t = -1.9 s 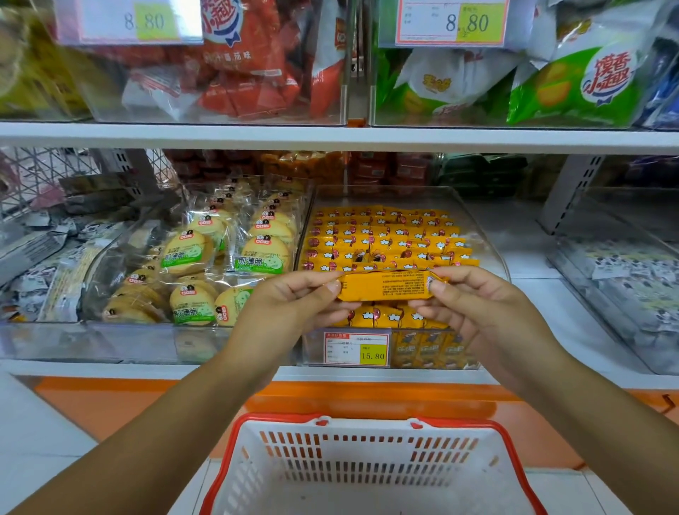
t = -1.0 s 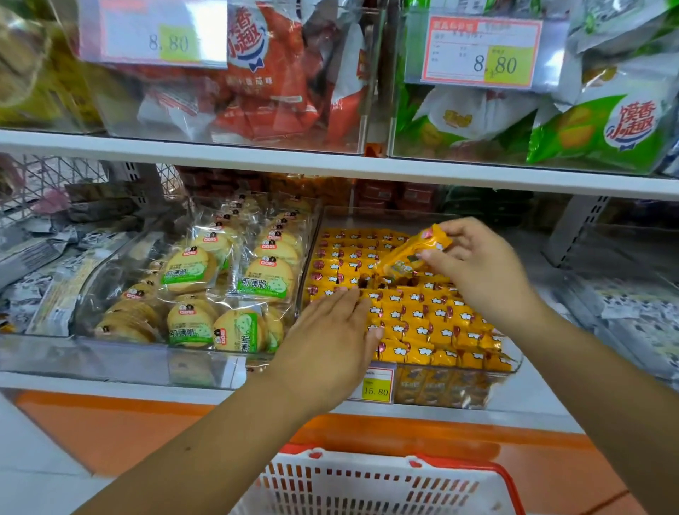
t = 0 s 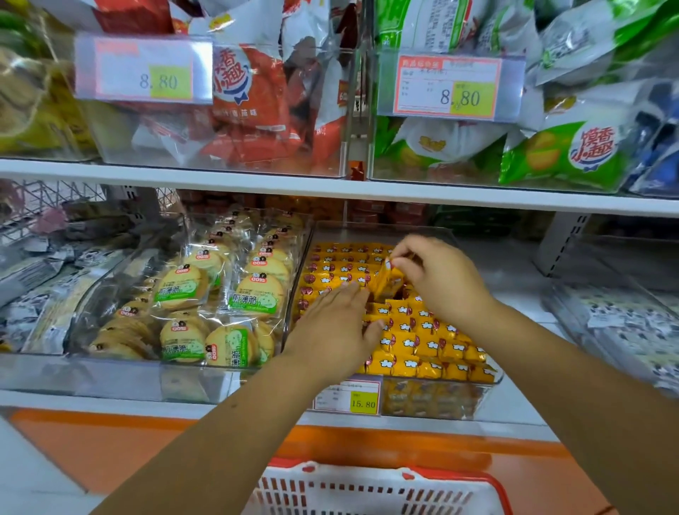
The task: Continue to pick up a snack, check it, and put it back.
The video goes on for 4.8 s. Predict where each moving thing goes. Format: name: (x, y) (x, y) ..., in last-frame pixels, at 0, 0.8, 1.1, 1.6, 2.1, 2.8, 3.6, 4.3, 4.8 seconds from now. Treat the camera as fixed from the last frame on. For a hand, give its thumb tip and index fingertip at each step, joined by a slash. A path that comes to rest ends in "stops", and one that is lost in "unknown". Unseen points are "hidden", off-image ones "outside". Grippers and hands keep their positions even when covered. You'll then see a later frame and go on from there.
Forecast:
orange wrapped snack bar: (386, 280) (376, 344) (375, 339) (377, 342) (373, 338) (381, 335) (380, 344) (390, 338) (394, 272)
left hand: (381, 316)/(367, 278) (336, 349)/(340, 321) (324, 338)/(340, 316) (326, 336)/(337, 346) (325, 335)/(326, 320) (329, 350)/(335, 321) (329, 336)/(339, 325) (331, 324)/(348, 325) (376, 321)/(365, 289)
right hand: (393, 257)/(392, 260) (423, 347)/(419, 334) (427, 335)/(415, 332) (433, 339)/(435, 346) (422, 364)/(418, 333) (437, 337)/(418, 324) (427, 334)/(421, 329) (425, 345)/(419, 327) (401, 264)/(403, 248)

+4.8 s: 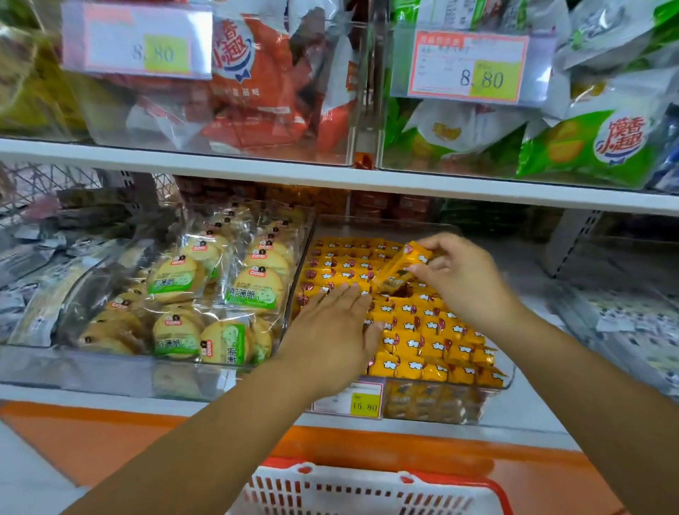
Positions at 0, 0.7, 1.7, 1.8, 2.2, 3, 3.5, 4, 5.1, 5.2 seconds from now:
orange wrapped snack bar: hidden (411, 290) (385, 349) (386, 345) (387, 338) (390, 334) (390, 336) (391, 339) (394, 329) (401, 335)
left hand: (379, 319)/(369, 285) (409, 317)/(407, 283) (348, 346)/(341, 323) (344, 342)/(344, 321) (340, 345)/(356, 310) (343, 335)/(347, 316) (336, 338)/(349, 314) (336, 332)/(326, 342) (347, 340)/(352, 323) (353, 338)/(356, 340)
right hand: (407, 261)/(409, 244) (409, 294)/(413, 295) (416, 352)/(425, 339) (424, 349)/(425, 335) (439, 349)/(425, 325) (438, 349)/(430, 333) (444, 343)/(427, 319) (441, 343)/(452, 349) (441, 336)/(433, 322) (443, 329)/(437, 331)

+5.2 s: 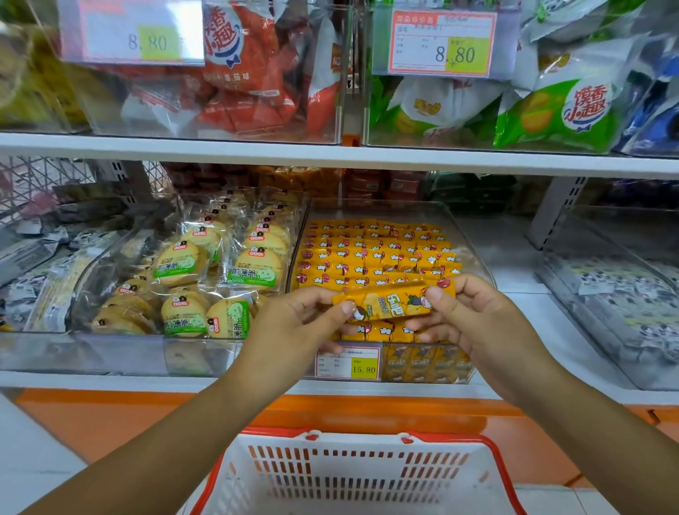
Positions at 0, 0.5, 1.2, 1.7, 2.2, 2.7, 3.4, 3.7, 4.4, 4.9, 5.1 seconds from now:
orange wrapped snack bar: (394, 301) (434, 232) (410, 264) hidden hidden hidden hidden hidden hidden hidden hidden
orange wrapped snack bar: hidden hidden hidden (421, 257) (398, 293) (384, 302) (385, 304) (384, 302) (383, 295) (388, 298) (383, 305)
left hand: (349, 306)/(352, 308) (385, 284)/(378, 253) (402, 280)/(404, 254) (411, 289)/(401, 252) (374, 310)/(376, 280) (338, 310)/(349, 280) (334, 302)/(344, 287) (337, 297)/(344, 291) (331, 308)/(342, 284) (339, 294)/(330, 283) (334, 293)/(333, 282)
right hand: (431, 292)/(427, 297) (437, 231)/(449, 216) (432, 275)/(416, 267) (432, 247)/(433, 248) (445, 284)/(453, 286) (431, 304)/(416, 288) (435, 298)/(433, 300) (434, 299)/(429, 289) (434, 307)/(420, 281) (437, 298)/(439, 285) (433, 301)/(422, 296)

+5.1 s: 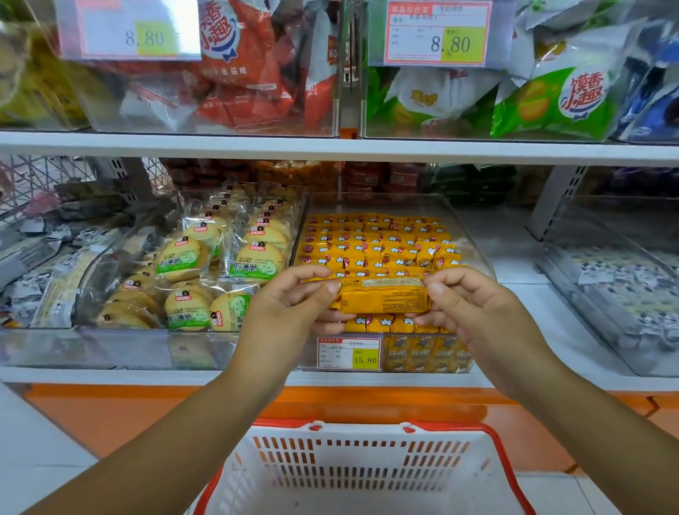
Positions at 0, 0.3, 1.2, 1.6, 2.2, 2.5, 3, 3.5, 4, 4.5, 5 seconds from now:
orange wrapped snack bar: (383, 296) (387, 293) (420, 276) (435, 242) (424, 256) hidden hidden hidden hidden hidden hidden
orange wrapped snack bar: hidden hidden hidden hidden hidden (435, 258) (433, 255) (384, 303) (374, 289) (380, 292) (381, 297)
left hand: (334, 285)/(333, 274) (344, 300)/(344, 277) (372, 290)/(368, 305) (399, 275)/(396, 251) (405, 272)/(405, 243) (422, 277)/(422, 254) (418, 275)/(415, 234) (346, 307)/(343, 287) (326, 300)/(335, 276) (330, 291)/(334, 281) (328, 298)/(337, 286)
right hand: (432, 291)/(422, 287) (433, 296)/(424, 279) (455, 267)/(444, 257) (436, 238)/(441, 225) (433, 247)/(426, 245) (438, 254)/(443, 255) (476, 243)/(475, 242) (423, 304)/(420, 288) (425, 301)/(410, 274) (432, 290)/(426, 285) (432, 298)/(414, 283)

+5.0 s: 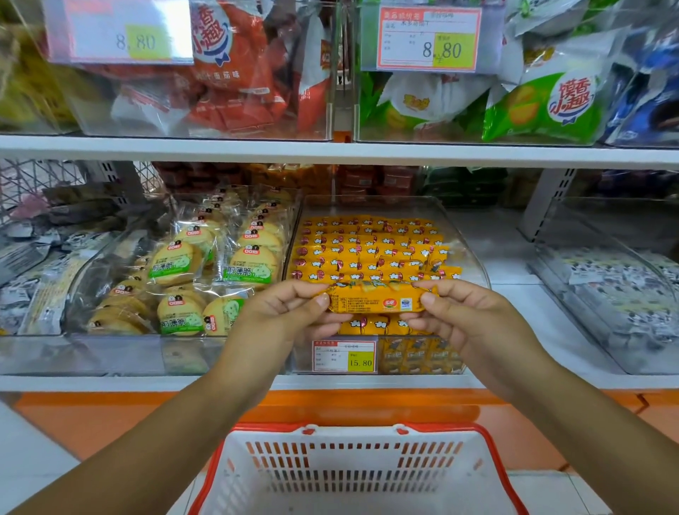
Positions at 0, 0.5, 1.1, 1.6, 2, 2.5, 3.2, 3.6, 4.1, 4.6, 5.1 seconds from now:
orange wrapped snack bar: (376, 299) (377, 300) (377, 296) (396, 298) (472, 226) (430, 259) hidden hidden hidden hidden hidden
orange wrapped snack bar: hidden hidden hidden hidden hidden hidden hidden (450, 236) (391, 287) (379, 301) (383, 297)
left hand: (323, 301)/(332, 290) (325, 298)/(321, 311) (328, 300)/(335, 281) (343, 289)/(355, 287) (418, 251)/(419, 235) (399, 254)/(399, 256) (425, 261)/(422, 254) (425, 256)/(422, 230) (364, 295)/(349, 277) (335, 305)/(343, 288) (335, 294)/(328, 309)
right hand: (426, 300)/(409, 285) (424, 296)/(420, 306) (423, 298)/(412, 281) (429, 290)/(423, 284) (483, 232)/(497, 209) (426, 251)/(430, 248) (428, 249)/(432, 243) (471, 225)/(466, 228) (426, 284)/(438, 277) (423, 295)/(413, 289) (430, 292)/(436, 303)

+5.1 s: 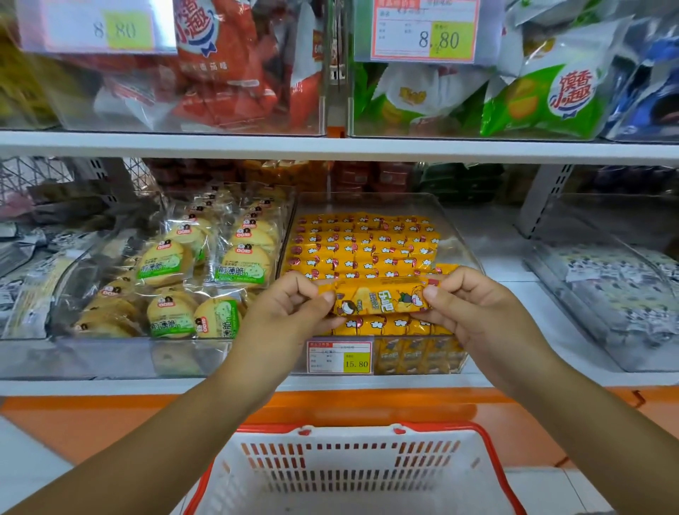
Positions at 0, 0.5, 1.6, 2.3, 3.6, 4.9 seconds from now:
orange wrapped snack bar: (379, 297) (381, 292) (380, 295) (384, 289) (440, 259) hidden
left hand: (330, 294)/(322, 310) (340, 305)/(340, 283) (325, 290)/(325, 297) (335, 290)/(344, 291) (415, 260)/(417, 251) (393, 279)/(398, 249)
right hand: (427, 292)/(433, 303) (423, 305)/(419, 280) (423, 295)/(429, 293) (429, 298)/(420, 280) (439, 251)/(432, 251) (455, 251)/(461, 250)

